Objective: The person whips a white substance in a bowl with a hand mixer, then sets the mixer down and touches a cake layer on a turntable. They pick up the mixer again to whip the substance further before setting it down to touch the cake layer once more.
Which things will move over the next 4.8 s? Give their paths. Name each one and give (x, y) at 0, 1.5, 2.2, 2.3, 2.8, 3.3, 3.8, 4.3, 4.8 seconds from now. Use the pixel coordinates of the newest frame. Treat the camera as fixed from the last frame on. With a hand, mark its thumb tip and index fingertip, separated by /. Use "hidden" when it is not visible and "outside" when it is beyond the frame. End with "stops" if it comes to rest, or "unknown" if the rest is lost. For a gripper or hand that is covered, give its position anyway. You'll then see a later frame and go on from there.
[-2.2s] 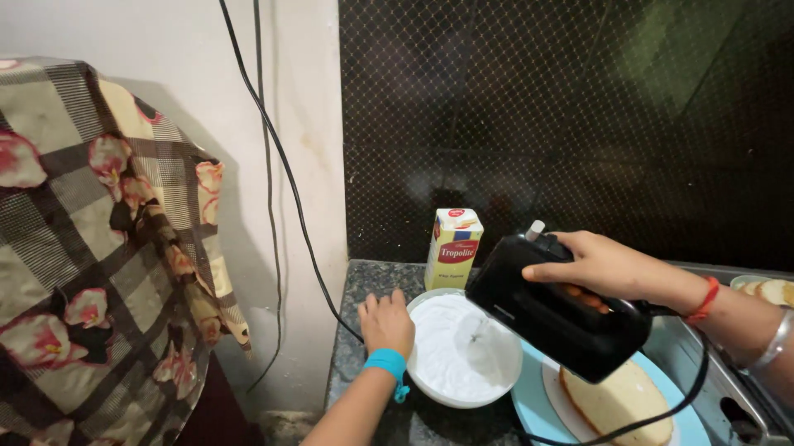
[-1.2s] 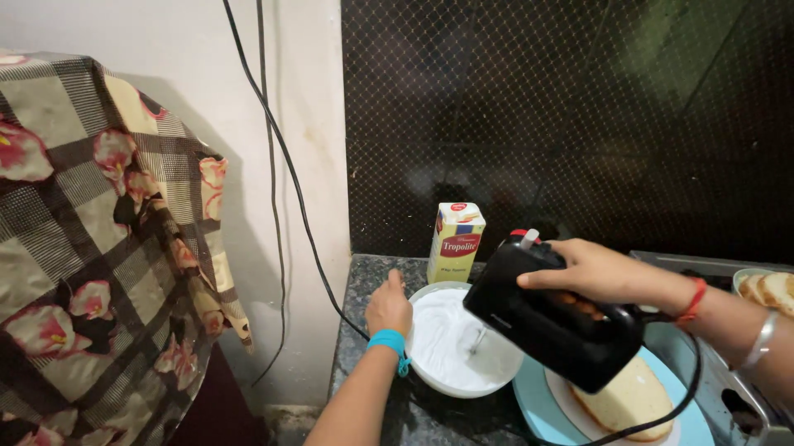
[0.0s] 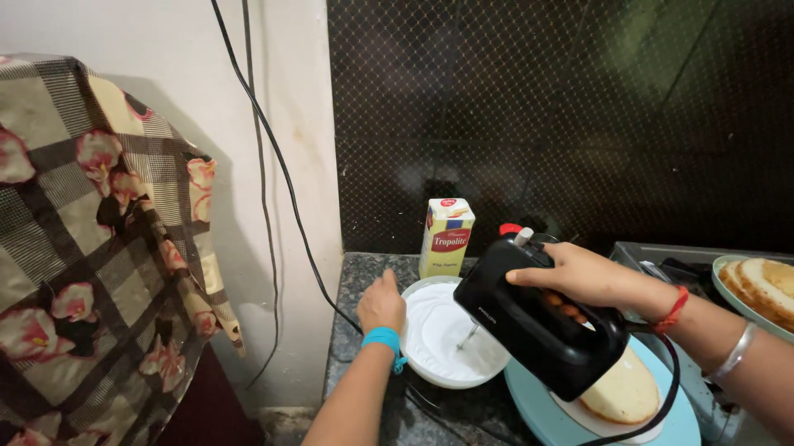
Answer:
black electric hand mixer: (538, 315) (539, 308) (513, 313) (494, 313) (491, 302) (488, 299) (490, 306) (510, 328) (525, 312)
left hand: (388, 286)/(389, 284) (544, 281)/(513, 264) (527, 308)/(516, 252) (502, 306)/(505, 252) (502, 276)/(508, 233) (492, 273)/(498, 232) (490, 282)/(499, 240) (510, 312)/(517, 262) (530, 289)/(539, 247)
right hand: (507, 276)/(523, 282) (518, 230)/(505, 243) (558, 239)/(538, 257) (555, 260)/(541, 272) (539, 353)/(543, 314) (545, 355)/(546, 321) stops

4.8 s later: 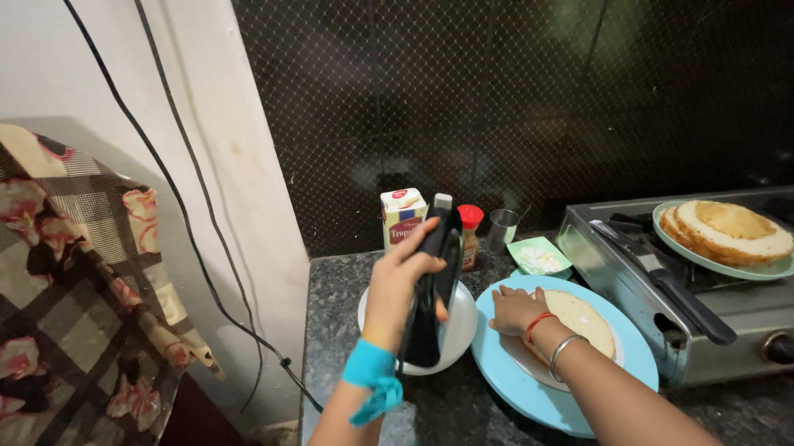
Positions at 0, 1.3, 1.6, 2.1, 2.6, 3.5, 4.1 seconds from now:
black electric hand mixer: (433, 287) (429, 286) (407, 300) (426, 294) (416, 284) (439, 283) (442, 284)
left hand: (431, 266)/(440, 226) (433, 259)/(442, 224) (403, 277)/(407, 238) (428, 272)/(435, 237) (419, 258)/(428, 225) (414, 246)/(413, 227) (344, 299)/(349, 296)
right hand: (492, 322)/(494, 290) (493, 325)/(495, 291) (495, 324)/(496, 291) (489, 321)/(494, 289) (491, 322)/(495, 292) (429, 216)/(432, 246) (425, 251)/(455, 265)

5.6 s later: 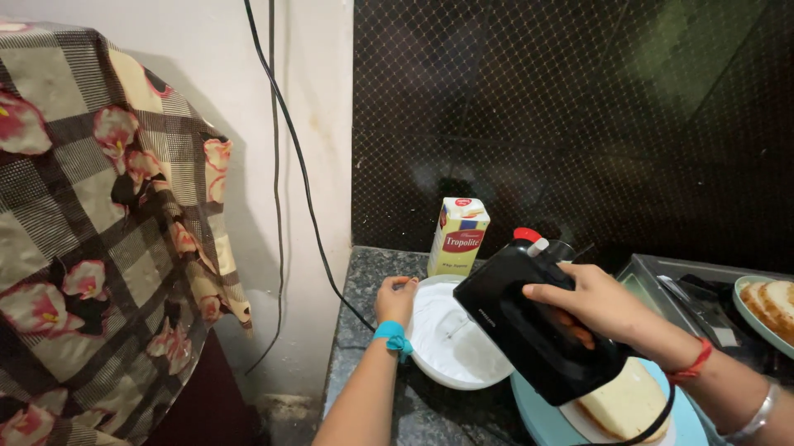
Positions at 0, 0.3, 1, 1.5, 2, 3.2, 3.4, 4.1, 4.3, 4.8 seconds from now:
black electric hand mixer: (537, 322) (533, 320) (576, 345) (544, 326) (537, 324) (522, 290) (523, 300) (573, 298) (552, 287) (518, 280)
right hand: (527, 286)/(545, 304) (524, 286)/(539, 300) (561, 306)/(580, 318) (533, 292)/(548, 306) (525, 290)/(544, 307) (500, 250)/(520, 267) (503, 260)/(516, 273) (545, 259)/(572, 276) (528, 248)/(552, 262) (498, 249)/(515, 262)

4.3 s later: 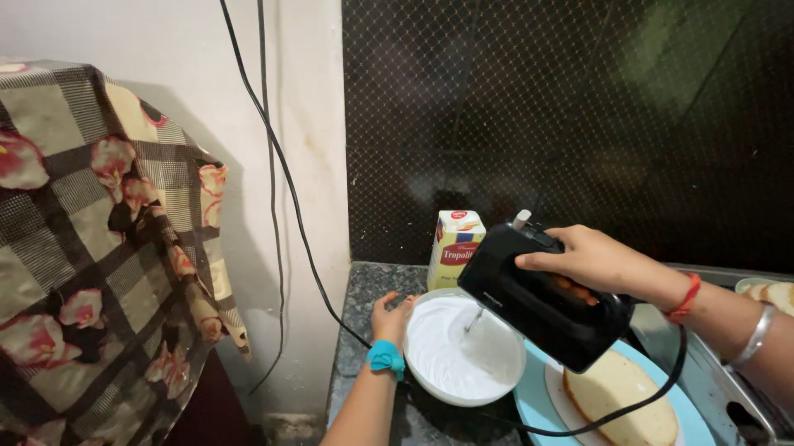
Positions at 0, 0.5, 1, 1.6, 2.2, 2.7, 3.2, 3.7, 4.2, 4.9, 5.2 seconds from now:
black electric hand mixer: (543, 297) (508, 292) (560, 329) (525, 310) (534, 325) (545, 325) (518, 309) (529, 328) (551, 329) (523, 310) (528, 323)
right hand: (517, 260)/(542, 272) (487, 263)/(505, 274) (531, 269)/(537, 283) (509, 246)/(503, 251) (513, 260)/(507, 260) (529, 261)/(525, 271) (500, 247)/(497, 260) (508, 265)/(506, 282) (544, 268)/(545, 269) (504, 249)/(506, 261) (513, 263)/(511, 278)

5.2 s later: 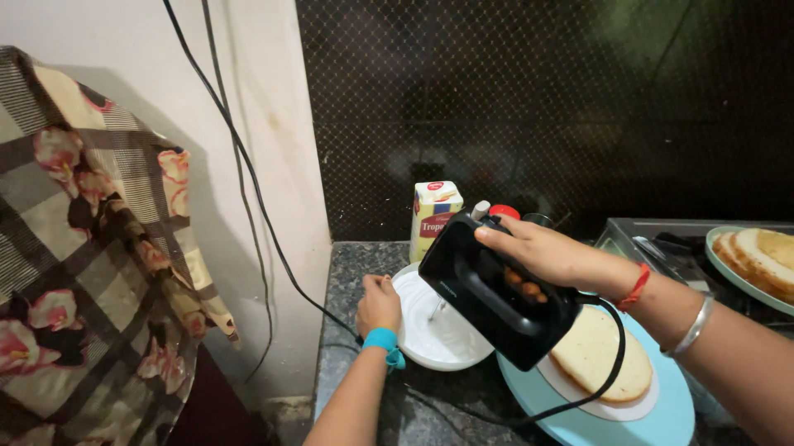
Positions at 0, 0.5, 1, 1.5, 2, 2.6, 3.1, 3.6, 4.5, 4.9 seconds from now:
black electric hand mixer: (499, 290) (535, 305) (507, 283) (495, 284) (519, 288) (526, 293) (515, 292) (499, 257) (480, 259) (522, 262)
left hand: (386, 277)/(380, 283) (387, 277)/(381, 282) (385, 277)/(380, 281) (386, 278)/(381, 284) (380, 263)/(368, 264) (501, 244)/(479, 227) (412, 269)/(398, 252) (390, 299)/(384, 295) (377, 293)/(380, 292) (380, 275)/(377, 279)
right hand: (480, 231)/(481, 246) (522, 244)/(515, 242) (487, 222)/(482, 225) (475, 227)/(477, 240) (492, 221)/(488, 228) (491, 217)/(493, 224) (490, 222)/(496, 241) (480, 188)/(490, 211) (453, 188)/(463, 219) (487, 194)/(495, 216)

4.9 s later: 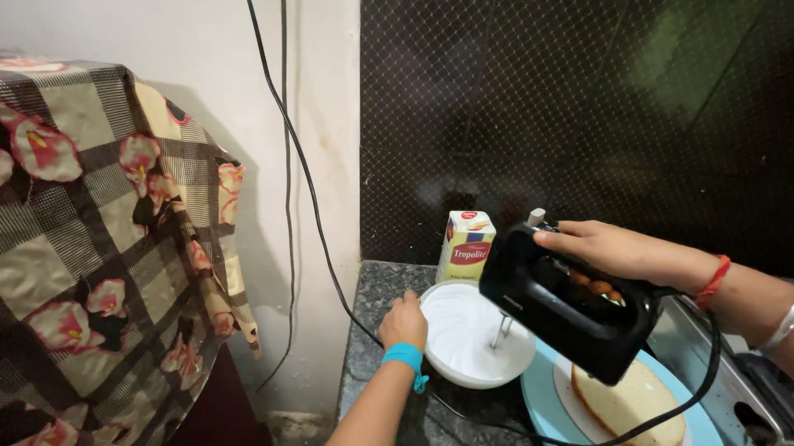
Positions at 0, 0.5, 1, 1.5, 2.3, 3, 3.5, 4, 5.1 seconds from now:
black electric hand mixer: (566, 302) (547, 282) (539, 300) (573, 292) (554, 310) (535, 297) (551, 314) (541, 304) (547, 319)
left hand: (416, 300)/(412, 304) (423, 292)/(391, 287) (425, 293)/(378, 274) (426, 294)/(382, 269) (423, 293)/(389, 271) (423, 294)/(405, 278) (404, 290)/(397, 295) (412, 292)/(424, 293) (437, 307)/(426, 300)
right hand: (536, 235)/(540, 256) (525, 223)/(532, 243) (518, 236)/(509, 252) (550, 235)/(551, 251) (529, 248)/(523, 258) (514, 236)/(515, 240) (521, 246)/(520, 248) (520, 239)/(523, 254) (525, 254)/(539, 249)

